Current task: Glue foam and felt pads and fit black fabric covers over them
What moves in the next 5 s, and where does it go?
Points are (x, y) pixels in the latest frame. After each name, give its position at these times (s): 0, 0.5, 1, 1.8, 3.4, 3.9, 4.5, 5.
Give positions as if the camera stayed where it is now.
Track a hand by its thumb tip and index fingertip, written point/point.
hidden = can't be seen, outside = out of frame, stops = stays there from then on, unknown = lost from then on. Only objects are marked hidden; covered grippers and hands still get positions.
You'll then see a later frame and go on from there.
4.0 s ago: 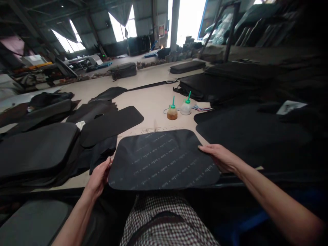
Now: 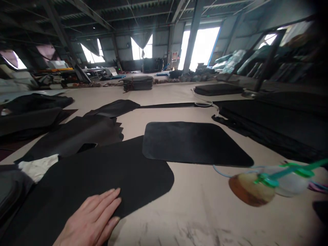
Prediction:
black fabric cover with printed lettering: (194, 143) (194, 143) (194, 143) (194, 143) (201, 142) (200, 142) (198, 142) (203, 180)
black rounded foam sheet: (97, 184) (97, 184) (94, 184) outside hidden hidden hidden hidden
left hand: (117, 220)/(122, 199) (115, 223)/(121, 201) (102, 218)/(130, 199) unknown

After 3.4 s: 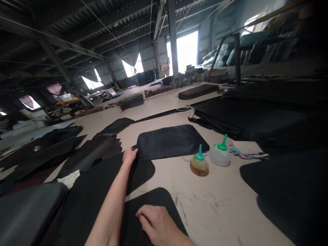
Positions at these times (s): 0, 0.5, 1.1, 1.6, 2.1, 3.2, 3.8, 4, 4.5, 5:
black fabric cover with printed lettering: (171, 142) (170, 142) (170, 143) (153, 162) (145, 184) (145, 186) stops
right hand: (143, 219)/(137, 220) (146, 223)/(139, 220) (144, 221)/(137, 219) (142, 212)/(136, 213) (149, 215)/(144, 203) (139, 212)/(137, 201) (131, 232)/(132, 209) (132, 232)/(132, 209) (131, 234)/(132, 208) (135, 237)/(132, 219)

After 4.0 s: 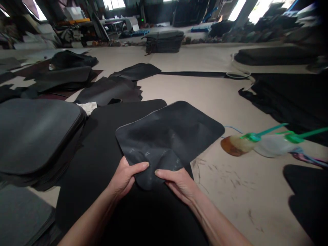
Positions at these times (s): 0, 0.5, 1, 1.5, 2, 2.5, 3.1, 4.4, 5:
left hand: (148, 163)/(144, 149) (149, 164)/(144, 150) (149, 164)/(146, 152) (149, 163)/(146, 152) (143, 157)/(143, 152) unknown
right hand: (158, 173)/(155, 154) (159, 174)/(156, 153) (161, 177)/(157, 162) (158, 180)/(155, 157) (160, 181)/(156, 158) (162, 181)/(157, 164) (160, 176)/(156, 163) (159, 167)/(147, 167) (157, 174)/(152, 171)

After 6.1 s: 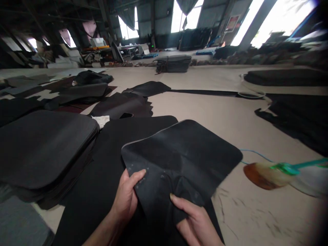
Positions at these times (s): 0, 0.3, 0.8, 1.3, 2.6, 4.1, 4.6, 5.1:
black fabric cover with printed lettering: (179, 167) (179, 170) (190, 170) (175, 174) outside outside outside outside
left hand: (145, 170)/(143, 163) (150, 170)/(146, 161) (165, 167)/(155, 155) (157, 155)/(147, 139) outside unknown
right hand: (173, 196)/(162, 188) (179, 216)/(167, 194) (203, 243)/(177, 196) (244, 193)/(209, 175) unknown

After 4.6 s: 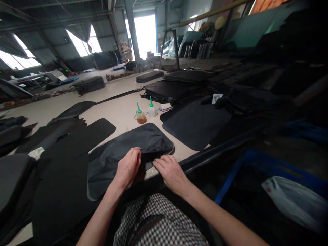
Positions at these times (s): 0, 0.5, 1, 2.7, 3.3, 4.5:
black fabric cover with printed lettering: (128, 154) (133, 151) (121, 136) (127, 151) (126, 152) (135, 149)
left hand: (140, 156)/(142, 156) (129, 134)/(130, 133) (107, 114)/(108, 114) (89, 176)/(84, 176) (88, 170)/(89, 172) (122, 174)/(124, 168)
right hand: (160, 168)/(153, 163) (161, 169)/(154, 164) (160, 168)/(153, 164) (134, 165)/(135, 164) (107, 165)/(107, 164) (133, 140)/(133, 141)

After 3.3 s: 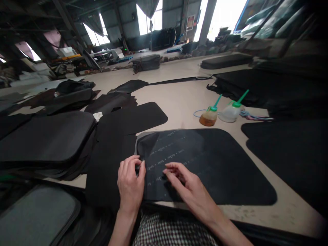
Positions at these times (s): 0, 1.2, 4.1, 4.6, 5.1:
black fabric cover with printed lettering: (197, 166) (205, 164) hidden hidden hidden
left hand: (142, 164)/(142, 166) (189, 198)/(196, 194) outside outside (228, 238)/(225, 217)
right hand: (169, 173)/(166, 169) (211, 153)/(208, 153) unknown

